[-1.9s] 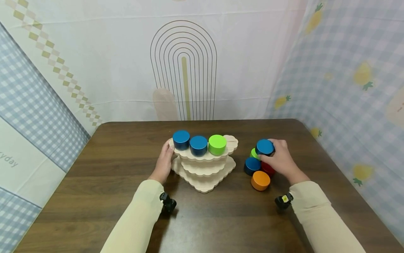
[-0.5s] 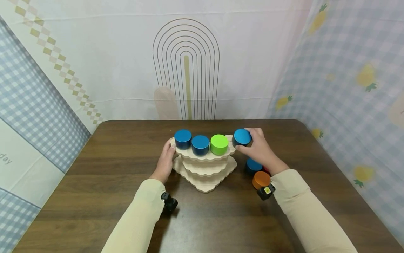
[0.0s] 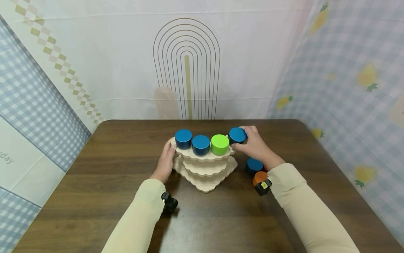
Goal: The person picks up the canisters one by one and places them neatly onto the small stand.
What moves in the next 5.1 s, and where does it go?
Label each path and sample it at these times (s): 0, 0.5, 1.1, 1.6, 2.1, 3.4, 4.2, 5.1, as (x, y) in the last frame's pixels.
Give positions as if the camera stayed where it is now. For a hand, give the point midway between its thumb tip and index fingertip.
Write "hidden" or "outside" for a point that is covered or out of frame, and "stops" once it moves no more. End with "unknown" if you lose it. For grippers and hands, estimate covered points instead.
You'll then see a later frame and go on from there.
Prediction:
red round canister: (271, 168) (271, 168) (271, 168) (271, 168) (271, 168) (271, 168) (274, 168) (275, 162)
right hand: (237, 137) (235, 137) (243, 135) (258, 143) (268, 151) (272, 166) (271, 168) (272, 162)

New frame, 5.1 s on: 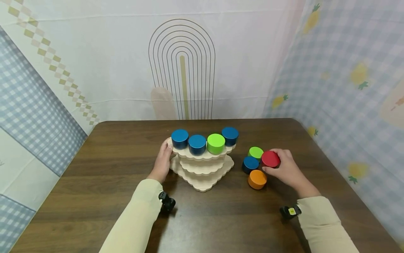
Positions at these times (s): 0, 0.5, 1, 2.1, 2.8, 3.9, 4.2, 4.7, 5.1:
red round canister: (270, 160) (256, 160) (242, 160) (229, 161) (224, 161) (219, 161) stops
right hand: (268, 160) (255, 158) (241, 159) (229, 160) (223, 160) (225, 160) (233, 162) (251, 162) (257, 168)

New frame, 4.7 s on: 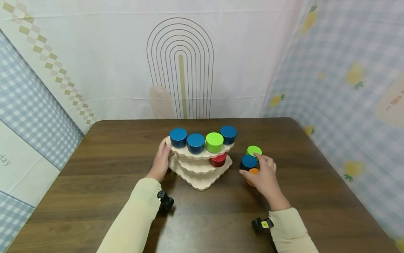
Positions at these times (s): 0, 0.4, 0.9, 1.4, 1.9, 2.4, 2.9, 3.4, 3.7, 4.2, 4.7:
orange round canister: (252, 176) (252, 176) (256, 177) (255, 177) (252, 175) (242, 174) (228, 174) (215, 173) (208, 173) (199, 172) (196, 170)
right hand: (249, 161) (255, 167) (256, 175) (256, 178) (254, 176) (244, 174) (230, 173) (217, 173) (210, 173) (202, 173) (199, 171)

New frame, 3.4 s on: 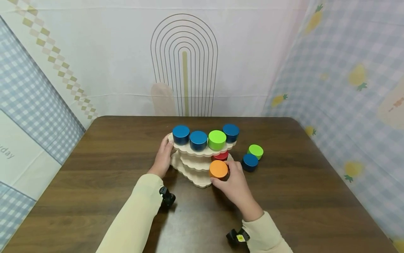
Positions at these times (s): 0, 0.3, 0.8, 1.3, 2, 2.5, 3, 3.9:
orange round canister: (218, 170) (212, 170) (202, 169) (200, 167) (199, 165) (197, 162) (194, 159) (195, 159)
right hand: (219, 171) (212, 171) (204, 170) (201, 169) (199, 166) (201, 165) (201, 162) (218, 159)

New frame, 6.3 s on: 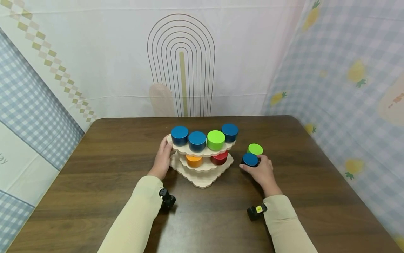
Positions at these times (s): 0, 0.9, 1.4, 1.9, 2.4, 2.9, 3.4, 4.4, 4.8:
blue round canister: (250, 161) (245, 160) (238, 160) (233, 161) (229, 162) (227, 162) (225, 162) stops
right hand: (252, 161) (247, 161) (240, 161) (234, 162) (229, 161) (226, 161) (224, 162) (244, 150) (250, 146)

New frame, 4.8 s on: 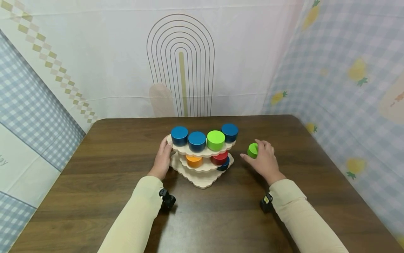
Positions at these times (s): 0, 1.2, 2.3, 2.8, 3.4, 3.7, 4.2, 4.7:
lime green round canister: (253, 150) (256, 150) (249, 161) (235, 172) (221, 178) (217, 179) (211, 180) (207, 179)
right hand: (251, 146) (256, 150) (249, 161) (236, 172) (221, 179) (217, 180) (212, 181) (211, 181)

